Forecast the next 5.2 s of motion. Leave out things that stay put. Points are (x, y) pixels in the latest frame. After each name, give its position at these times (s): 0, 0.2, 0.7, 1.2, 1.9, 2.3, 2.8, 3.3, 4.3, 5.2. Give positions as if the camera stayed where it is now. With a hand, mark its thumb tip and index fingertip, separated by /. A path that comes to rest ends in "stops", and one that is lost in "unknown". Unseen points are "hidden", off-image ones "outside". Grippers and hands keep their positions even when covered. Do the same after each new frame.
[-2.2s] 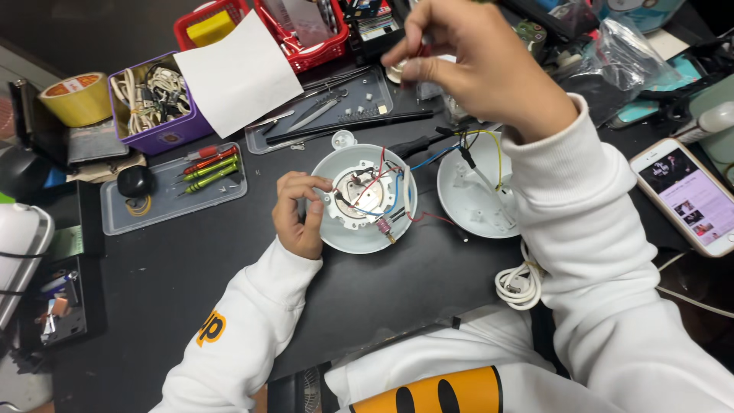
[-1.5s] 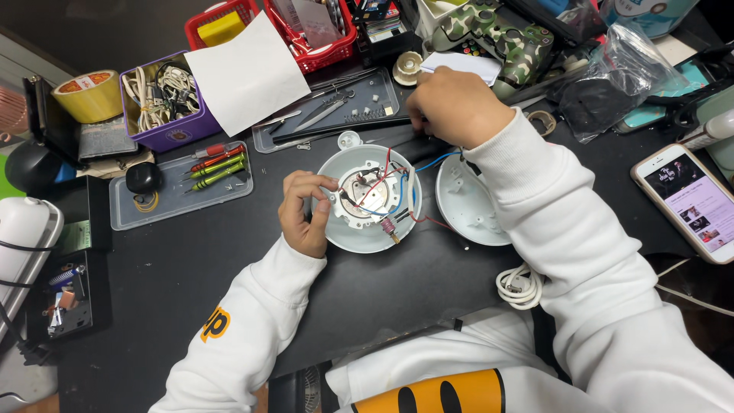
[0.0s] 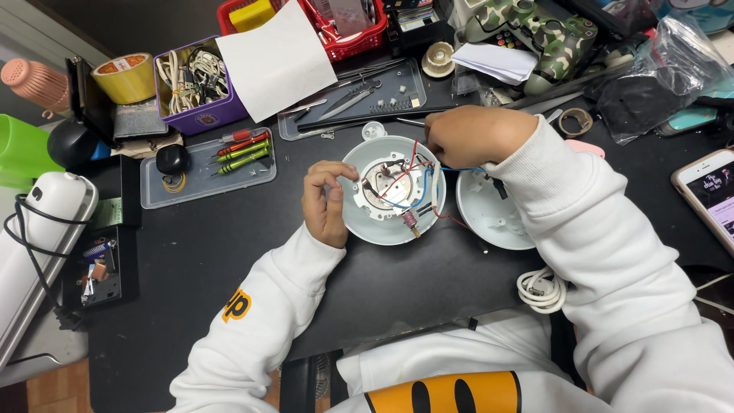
black electric screwdriver with green light: hidden hidden hidden (441, 111) (396, 156) (358, 170) (372, 166) (379, 175) stops
left hand: (333, 188)/(339, 192) (330, 190)/(340, 194) (334, 188)/(340, 191) (255, 165)/(257, 169) (311, 180)/(313, 174) (309, 186)/(309, 166) (310, 184)/(302, 158) (312, 181)/(305, 158) (364, 248)/(347, 172) (369, 248)/(346, 168)
right hand: (437, 152)/(441, 161) (437, 154)/(441, 162) (434, 152)/(435, 154) (441, 114)/(432, 112) (397, 172)/(423, 116) (359, 182)/(358, 148) (366, 184)/(376, 153) (369, 190)/(384, 159) (369, 195)/(382, 159) (375, 210)/(390, 146)

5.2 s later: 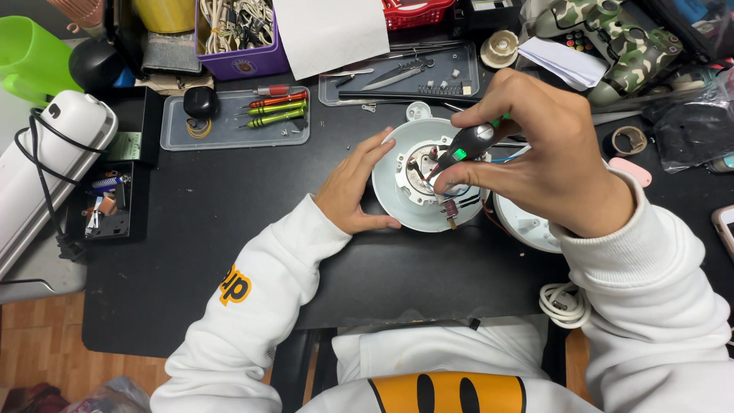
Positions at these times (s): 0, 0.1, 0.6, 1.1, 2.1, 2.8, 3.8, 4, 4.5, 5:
black electric screwdriver with green light: (464, 146) (465, 144) (455, 161) (454, 145) (448, 151) (448, 154) (451, 148) (447, 152) (448, 150) (450, 136)
right hand: (435, 188)/(469, 123) (432, 181)/(467, 121) (433, 176)/(439, 145) (439, 164)/(428, 117) (436, 162)/(428, 116) (434, 168)/(424, 138) (468, 148)/(425, 127) (432, 161)/(416, 134) (431, 146)/(418, 122) (448, 139)/(431, 100)

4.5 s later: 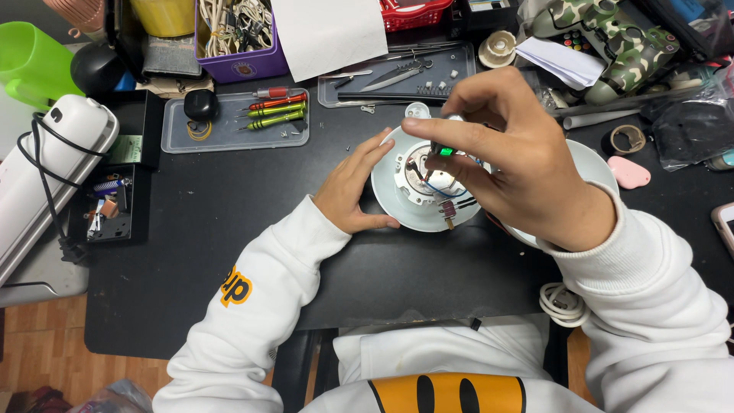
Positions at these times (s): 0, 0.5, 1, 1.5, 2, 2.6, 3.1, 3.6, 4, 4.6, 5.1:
right hand: (428, 146)/(415, 122) (445, 140)/(426, 101) (422, 158)/(412, 127) (442, 145)/(419, 117) (437, 156)/(414, 130) (437, 153)/(424, 125) (424, 169)/(413, 146) (458, 142)/(419, 132) (433, 163)/(415, 154) (456, 151)/(429, 135) (431, 159)/(419, 125)

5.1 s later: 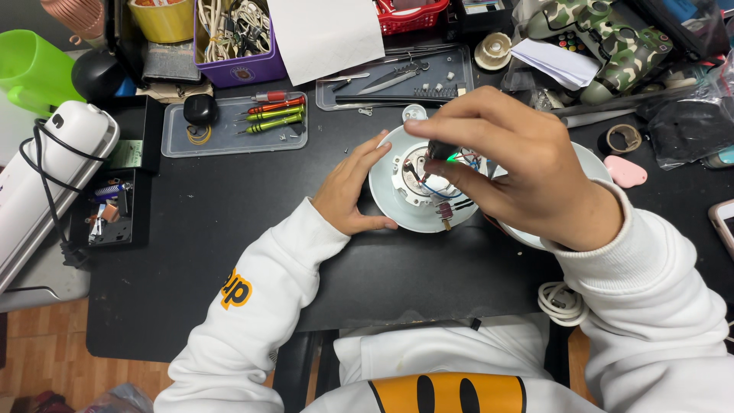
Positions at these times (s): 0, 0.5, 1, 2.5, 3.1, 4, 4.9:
right hand: (427, 160)/(413, 126) (451, 146)/(424, 125) (420, 164)/(411, 143) (444, 150)/(420, 114) (423, 166)/(413, 129) (426, 159)/(413, 123) (421, 161)/(417, 124)

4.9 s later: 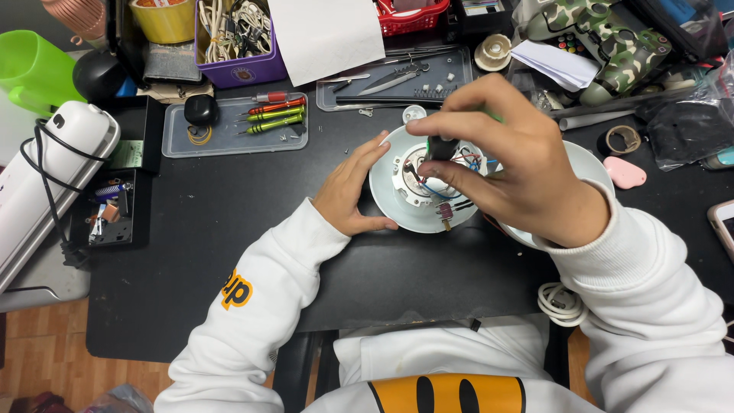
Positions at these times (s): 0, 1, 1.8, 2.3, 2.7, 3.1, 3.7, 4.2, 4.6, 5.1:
black electric screwdriver with green light: (440, 149) (445, 137) (443, 139) (445, 133) (442, 140) (445, 135) (437, 136) (440, 134) (441, 139) (442, 146)
left hand: (398, 231)/(389, 144) (398, 230)/(389, 145) (404, 235)/(408, 180) (415, 241)/(422, 189) (415, 235)/(421, 189) stops
right hand: (422, 161)/(418, 124) (440, 146)/(431, 112) (425, 150)/(426, 105) (457, 142)/(431, 103) (421, 150)/(418, 107) (451, 145)/(430, 110) (447, 139)/(423, 110) (460, 139)/(430, 110) (426, 150)/(424, 113) (425, 150)/(422, 121)

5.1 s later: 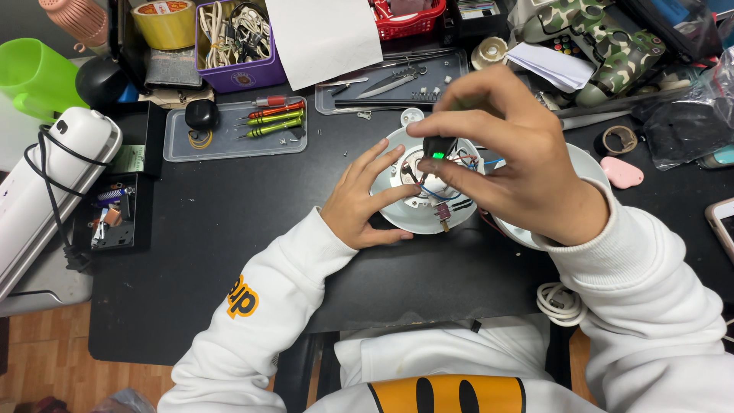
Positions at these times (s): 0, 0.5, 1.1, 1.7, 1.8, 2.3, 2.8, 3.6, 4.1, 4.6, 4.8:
black electric screwdriver with green light: (437, 148) (440, 138) (437, 138) (438, 146) (436, 145) (440, 138) (437, 139) (438, 138) (499, 137) hidden hidden
right hand: (421, 152)/(417, 123) (455, 145)/(423, 116) (440, 142)/(422, 109) (421, 151)/(418, 128) (424, 149)/(413, 126) (448, 142)/(425, 125) (440, 140)/(419, 117) (451, 138)/(424, 120) (495, 125)/(472, 122) (457, 188)/(454, 190) (442, 185)/(429, 184)

